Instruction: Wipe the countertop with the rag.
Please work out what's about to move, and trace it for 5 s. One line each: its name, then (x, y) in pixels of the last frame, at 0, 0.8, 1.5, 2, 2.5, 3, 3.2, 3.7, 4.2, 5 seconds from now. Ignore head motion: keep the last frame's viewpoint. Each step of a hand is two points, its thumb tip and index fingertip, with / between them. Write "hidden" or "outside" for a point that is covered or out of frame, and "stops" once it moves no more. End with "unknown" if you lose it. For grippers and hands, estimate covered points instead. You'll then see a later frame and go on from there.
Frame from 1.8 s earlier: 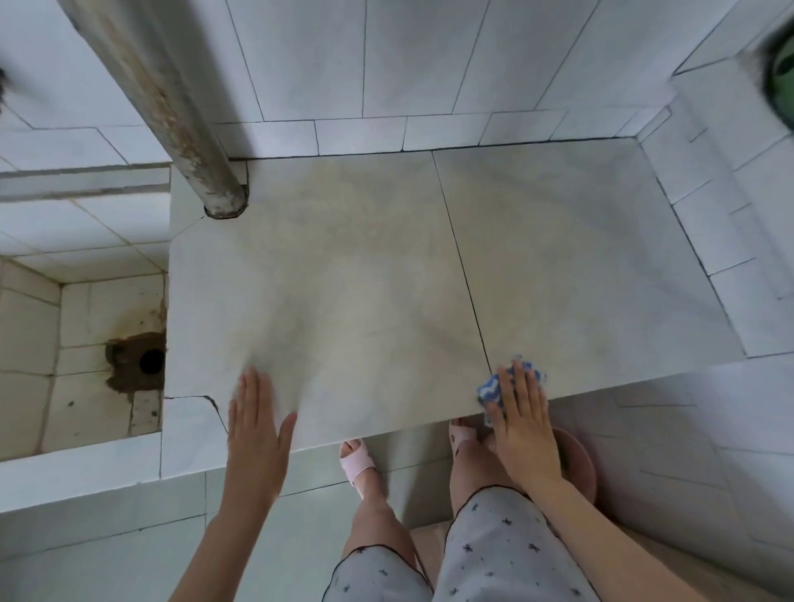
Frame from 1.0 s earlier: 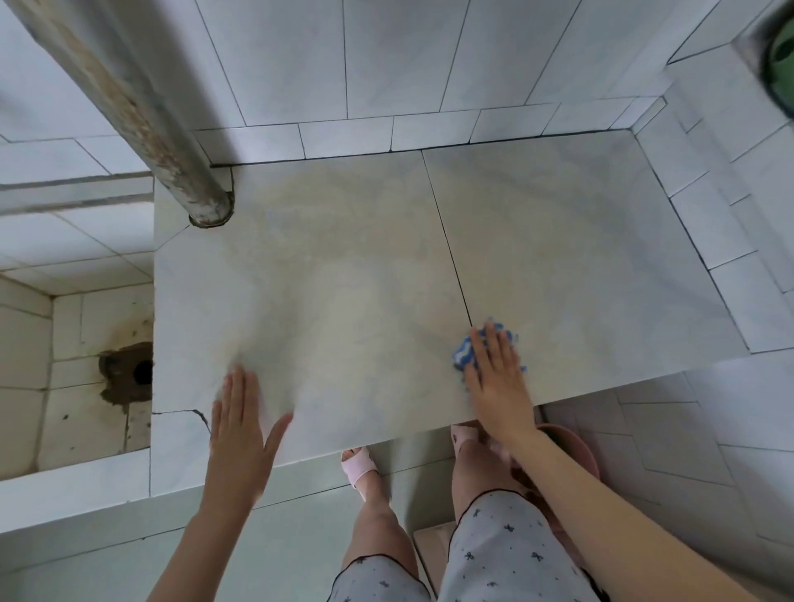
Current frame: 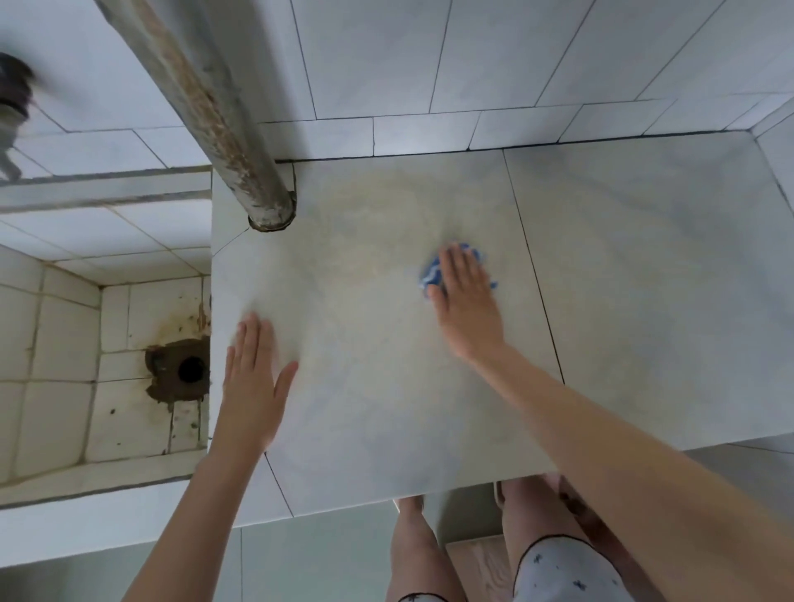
blue and white patterned rag: (454, 273) (413, 230) (415, 205) (342, 183) (483, 190) (325, 185) (383, 179) (549, 192) (406, 264) (441, 306)
left hand: (292, 360)/(263, 319) (290, 355)/(248, 313) (295, 324)/(256, 279) (309, 320)/(273, 279) (309, 320)/(272, 278) (313, 318)/(276, 278) (332, 310)/(297, 271) (347, 313)/(316, 274) (353, 336)/(319, 293) (356, 349)/(325, 308)
right hand: (435, 285)/(448, 262) (389, 242)/(408, 216) (396, 214)/(411, 186) (333, 198)/(330, 166) (461, 189)/(469, 181) (321, 195)/(309, 167) (374, 189)/(365, 159) (536, 196)/(540, 173) (391, 285)/(388, 257) (423, 323)/(423, 293)

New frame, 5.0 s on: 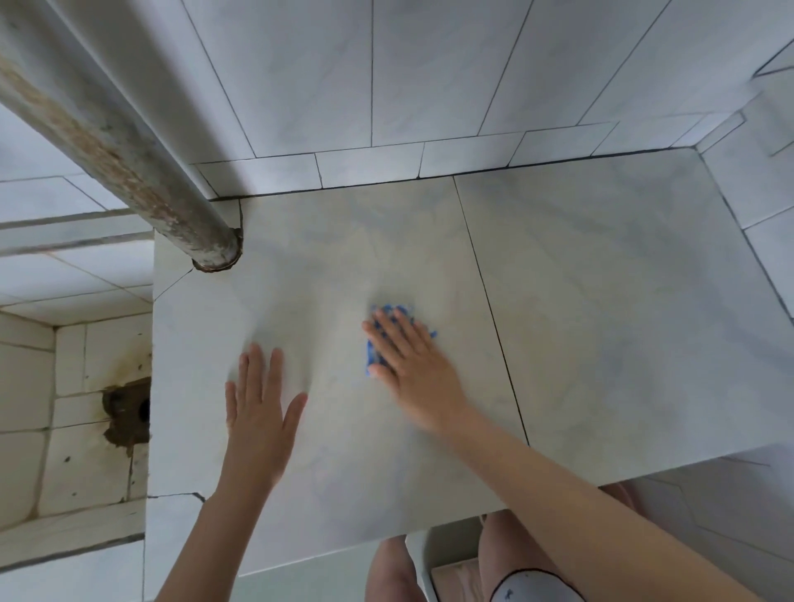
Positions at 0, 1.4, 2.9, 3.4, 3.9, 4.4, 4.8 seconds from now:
blue and white patterned rag: (395, 340) (578, 391) (741, 412) (597, 405) outside (620, 354) (727, 296)
left hand: (303, 393)/(273, 349) (442, 444)/(418, 392) (516, 448)/(469, 389) (540, 410)/(501, 356) (541, 377)/(500, 329) (538, 361)/(494, 314) (533, 359)/(494, 317)
right hand: (376, 359)/(377, 326) (559, 396)/(563, 365) (729, 417)/(726, 397) (579, 423)/(569, 383) (775, 362)/(783, 337) (606, 369)/(593, 333) (704, 291)/(714, 272)

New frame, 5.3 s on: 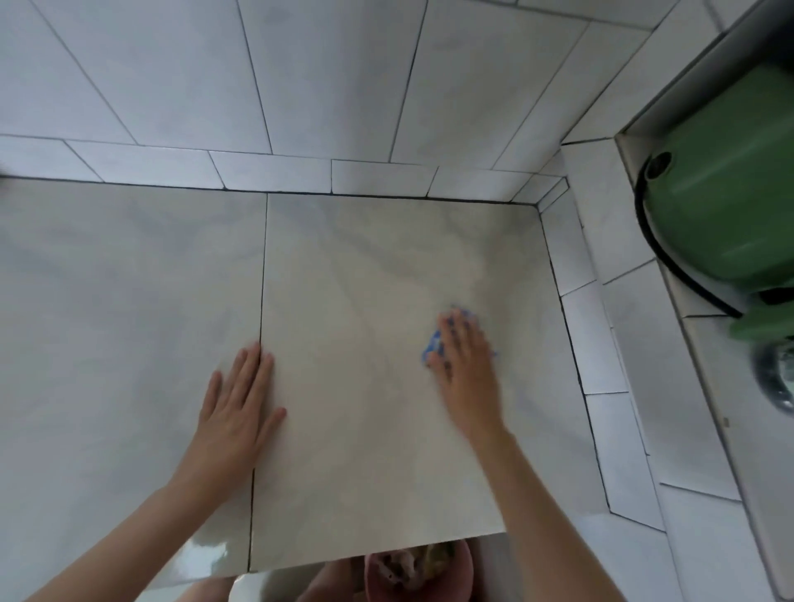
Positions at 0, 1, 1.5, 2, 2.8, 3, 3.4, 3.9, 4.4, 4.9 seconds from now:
blue and white patterned rag: (457, 340) (530, 291) (419, 281) (505, 225) (271, 250) (271, 313) (276, 425) (265, 497) (280, 490) (275, 482)
left hand: (283, 398)/(265, 354) (281, 345)/(254, 303) (271, 312)/(241, 271) (270, 312)/(238, 269) (238, 317)/(217, 280) (221, 330)/(205, 292) (236, 380)/(228, 353) (213, 463)/(222, 428) (254, 562)/(265, 527) (255, 503)/(261, 501)
right hand: (431, 350)/(442, 320) (510, 279)/(531, 267) (397, 297)/(400, 268) (486, 208)/(520, 203) (250, 274)/(243, 235) (250, 339)/(247, 304) (251, 464)/(246, 410) (261, 498)/(255, 444) (292, 530)/(289, 492) (288, 498)/(290, 497)

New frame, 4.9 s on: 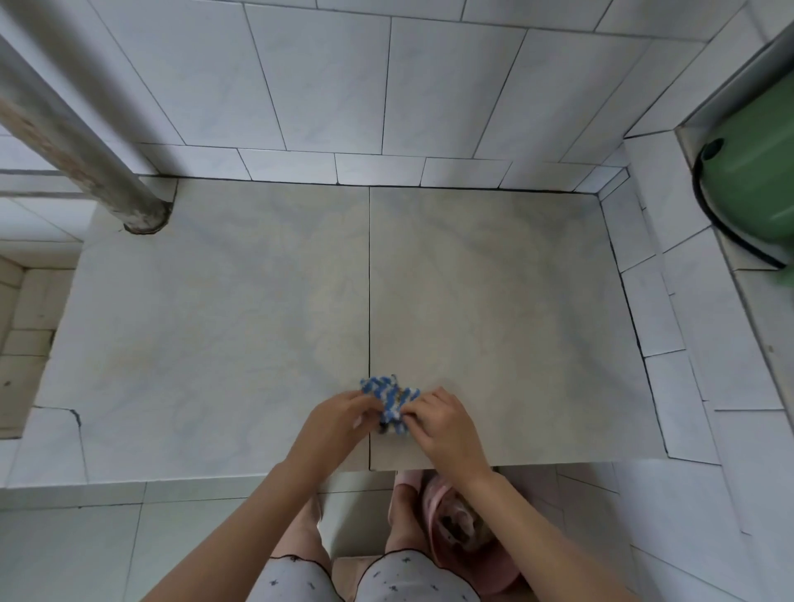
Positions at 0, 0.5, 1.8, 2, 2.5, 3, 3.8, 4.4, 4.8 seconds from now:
blue and white patterned rag: (390, 403) (394, 386) (436, 412) (400, 429) (562, 437) (429, 425) (566, 428) (639, 447) (618, 381)
left hand: (379, 414)/(382, 414) (358, 350)/(368, 341) (339, 405)/(331, 367) (342, 406)/(331, 365) (342, 407)/(333, 368) (339, 402)/(333, 363) (360, 367)/(354, 329) stops
right hand: (402, 414)/(402, 415) (437, 344)/(431, 335) (417, 412)/(426, 384) (387, 434)/(391, 399) (546, 425)/(564, 411) (410, 433)/(417, 398) (549, 420)/(564, 399) (626, 439)/(643, 417) (607, 372)/(622, 352)

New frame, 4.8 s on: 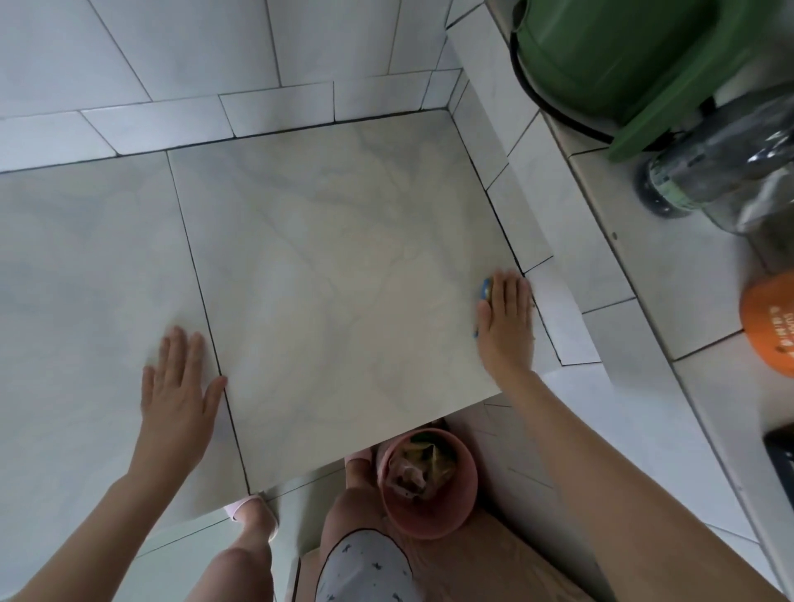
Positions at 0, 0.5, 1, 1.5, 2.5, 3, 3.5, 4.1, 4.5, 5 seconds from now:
blue and white patterned rag: (502, 305) (316, 364) (466, 269) (376, 297) (423, 258) (448, 248) (388, 237) (299, 231) (450, 168) (282, 211)
left hand: (218, 378)/(194, 336) (213, 378)/(194, 337) (214, 380)/(194, 338) (210, 353)/(187, 310) (204, 312)/(181, 273) (205, 311)/(182, 274) (205, 289)/(183, 248) (201, 274)/(179, 236) (203, 272)/(181, 234) (208, 257)/(184, 221)
right hand: (488, 300)/(502, 274) (299, 370)/(299, 339) (451, 262)/(466, 244) (358, 302)/(361, 276) (403, 260)/(411, 241) (428, 247)/(441, 230) (370, 238)/(373, 217) (284, 241)/(284, 216) (431, 172)/(442, 154) (272, 222)/(268, 197)

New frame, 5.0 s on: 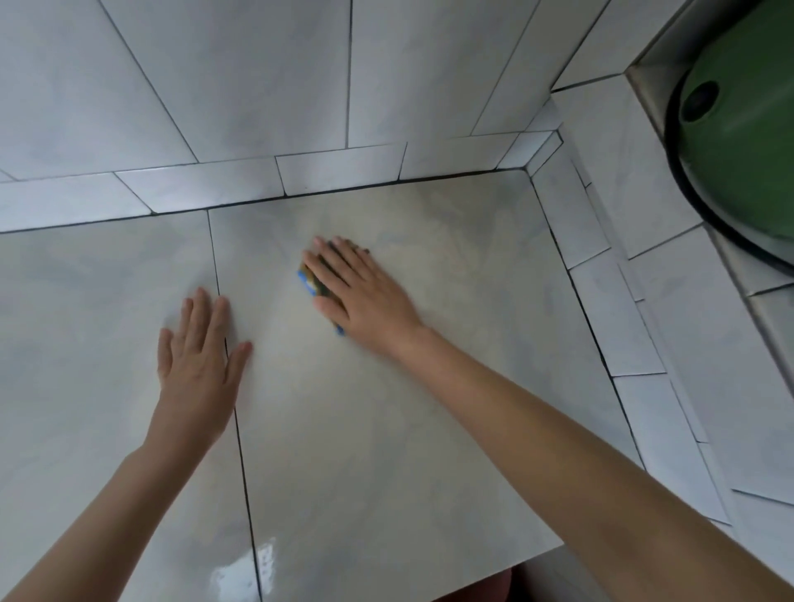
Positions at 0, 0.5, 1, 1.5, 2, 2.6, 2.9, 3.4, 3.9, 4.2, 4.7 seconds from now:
blue and white patterned rag: (333, 284) (515, 212) (516, 186) (343, 215) (457, 191) (241, 289) (490, 260) (335, 387) (344, 380) (329, 394) (474, 290)
left hand: (244, 341)/(220, 296) (245, 340)/(219, 294) (246, 339)/(220, 293) (245, 340)/(220, 292) (241, 338)/(221, 292) (202, 395)/(174, 346) (206, 419)/(178, 369) (199, 445)/(175, 398) stops
right hand: (321, 300)/(317, 265) (495, 213)/(513, 184) (495, 196)/(514, 170) (328, 249)/(328, 211) (435, 210)/(438, 191) (231, 332)/(231, 303) (464, 279)/(479, 249) (336, 432)/(325, 385) (325, 418)/(324, 371) (317, 393)/(314, 348) (456, 292)/(466, 264)

